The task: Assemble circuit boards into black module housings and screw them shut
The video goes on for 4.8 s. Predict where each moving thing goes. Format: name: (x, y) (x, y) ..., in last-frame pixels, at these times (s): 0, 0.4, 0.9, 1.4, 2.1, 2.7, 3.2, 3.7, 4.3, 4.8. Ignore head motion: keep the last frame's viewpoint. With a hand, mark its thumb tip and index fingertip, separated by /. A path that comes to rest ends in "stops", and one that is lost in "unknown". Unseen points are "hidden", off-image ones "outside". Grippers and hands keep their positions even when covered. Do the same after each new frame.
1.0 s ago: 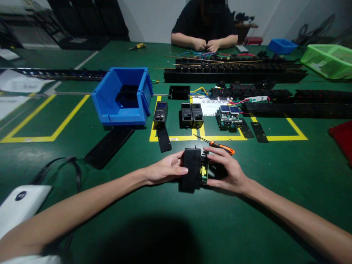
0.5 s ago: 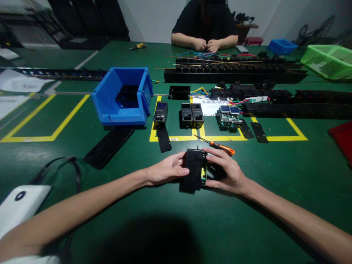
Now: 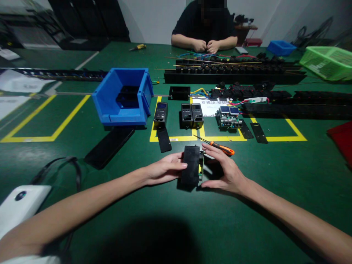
black module housing: (190, 166) (179, 161) (185, 171) (196, 163) (195, 163) (195, 167) (197, 175) (198, 172) (194, 180) (193, 180)
green circuit board: (201, 166) (187, 161) (190, 175) (197, 167) (196, 163) hidden hidden hidden hidden hidden
left hand: (188, 167)/(198, 156) (181, 154)/(194, 156) (190, 164)/(198, 172) (188, 168)/(197, 153) (191, 165)/(193, 155) (188, 179)/(192, 159) (183, 192)/(186, 179) (184, 187)/(190, 179) (186, 190)/(198, 181) (186, 191)/(198, 179)
right hand: (204, 188)/(205, 152) (206, 177)/(204, 153) (208, 180)/(203, 149) (205, 170)/(202, 150) (207, 164)/(203, 153) (208, 174)/(209, 151) (209, 176)/(213, 159) (211, 176)/(215, 162) (210, 178)/(209, 169) (208, 179)/(208, 168)

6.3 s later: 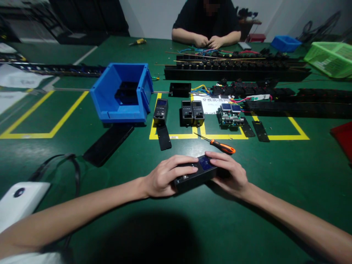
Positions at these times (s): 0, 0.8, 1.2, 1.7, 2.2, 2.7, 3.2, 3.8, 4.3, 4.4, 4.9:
black module housing: (196, 172) (203, 149) (203, 149) (203, 149) (202, 149) (202, 148) (202, 148) (196, 153) (195, 157) stops
left hand: (187, 186)/(197, 170) (172, 152)/(176, 145) (173, 153)/(174, 146) (179, 158)/(178, 146) (180, 160)/(177, 146) (180, 155)/(174, 149) (180, 156)/(174, 150) (187, 165)/(189, 145) (188, 165)/(190, 148) stops
right hand: (210, 176)/(211, 161) (210, 163)/(217, 143) (210, 163)/(216, 144) (209, 163)/(216, 143) (209, 164)/(216, 143) (209, 163)/(215, 144) (209, 163)/(215, 144) (207, 168)/(206, 147) (207, 165)/(205, 148) stops

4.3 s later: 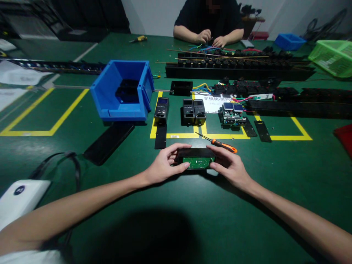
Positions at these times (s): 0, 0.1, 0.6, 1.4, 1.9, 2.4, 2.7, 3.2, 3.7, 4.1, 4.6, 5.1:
black module housing: (196, 157) (196, 157) (196, 157) (197, 161) stops
left hand: (190, 165)/(191, 148) (190, 166)/(191, 147) (190, 165)/(191, 147) (192, 174)/(198, 150) (193, 177)/(199, 151) (192, 181)/(200, 153) (192, 181)/(199, 152) (191, 170)/(195, 153) (191, 171)/(195, 155) (191, 174)/(196, 156) (190, 171)/(195, 156) (191, 171)/(195, 153)
right hand: (209, 165)/(206, 148) (209, 164)/(206, 148) (209, 164)/(206, 147) (212, 158)/(206, 149) (212, 158)/(207, 148) (212, 157)/(207, 149) (212, 158)/(208, 149) (212, 162)/(208, 148) stops

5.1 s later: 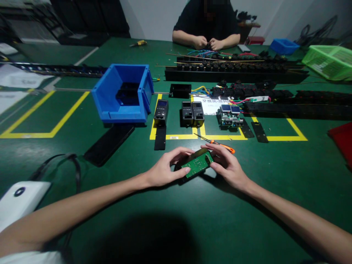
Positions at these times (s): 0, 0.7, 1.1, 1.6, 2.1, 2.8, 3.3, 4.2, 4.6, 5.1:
black module housing: (195, 163) (190, 155) (192, 162) (194, 160) (194, 162) (195, 163) (194, 163) (194, 167) stops
green circuit board: (197, 165) (190, 153) (192, 160) (194, 159) (194, 161) (195, 160) (194, 160) (195, 164) stops
flat black cover plate: (160, 138) (160, 138) (160, 138) (160, 138) (160, 138) (160, 138) (160, 138) (162, 136) (168, 144) (164, 149)
left hand: (190, 171)/(194, 154) (185, 168)/(187, 137) (188, 170)/(181, 144) (189, 170)/(189, 149) (189, 173)/(187, 159) (189, 170)/(189, 153) (188, 168)/(189, 150) (167, 137)/(166, 132) (163, 146)/(174, 141) (159, 150)/(169, 144)
right hand: (209, 164)/(206, 147) (205, 174)/(198, 153) (203, 191)/(198, 154) (209, 170)/(204, 153) (208, 170)/(205, 160) (208, 170)/(205, 161) (205, 171)/(205, 162) (210, 167)/(208, 163) stops

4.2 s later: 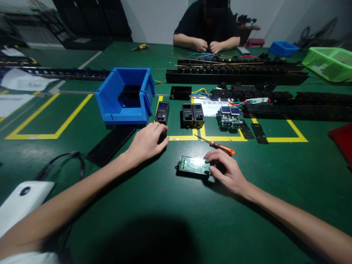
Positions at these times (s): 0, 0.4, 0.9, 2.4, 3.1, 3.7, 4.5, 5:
flat black cover plate: (162, 137) (168, 145) (164, 150) (196, 163) stops
left hand: (168, 138)/(167, 133) (163, 147)/(174, 142) (160, 150)/(170, 145) (183, 172)/(186, 156) (183, 171)/(187, 155) (183, 172)/(186, 156) stops
right hand: (209, 168)/(208, 164) (210, 166)/(208, 164) (210, 165)/(209, 164) (210, 175)/(207, 165) stops

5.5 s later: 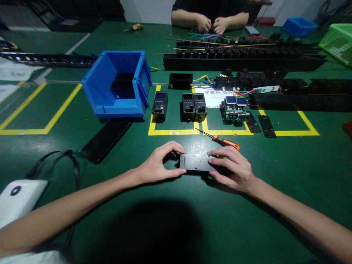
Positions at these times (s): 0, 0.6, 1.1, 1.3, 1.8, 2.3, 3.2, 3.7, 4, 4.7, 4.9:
black module housing: (196, 166) (196, 167) (196, 167) (196, 167) (195, 163) (194, 174) (193, 166) (194, 166) (194, 167) stops
flat black cover plate: (197, 162) (197, 162) (196, 162) (196, 162) (198, 171) (202, 182) (205, 169) (205, 168) (206, 170) stops
left hand: (184, 171)/(185, 156) (184, 172)/(188, 155) (184, 172)/(188, 155) (185, 177)/(189, 153) (182, 181)/(189, 164) (200, 163)/(205, 155) (199, 158)/(203, 147) (199, 160)/(202, 149) stops
right hand: (211, 172)/(208, 163) (211, 172)/(207, 161) (210, 172)/(208, 161) (210, 172)/(207, 161) (209, 173)/(207, 154) (211, 178)/(210, 163) (201, 195)/(208, 153) (202, 193)/(208, 154) (203, 193)/(208, 156) (203, 193)/(206, 156) (202, 194)/(205, 158)

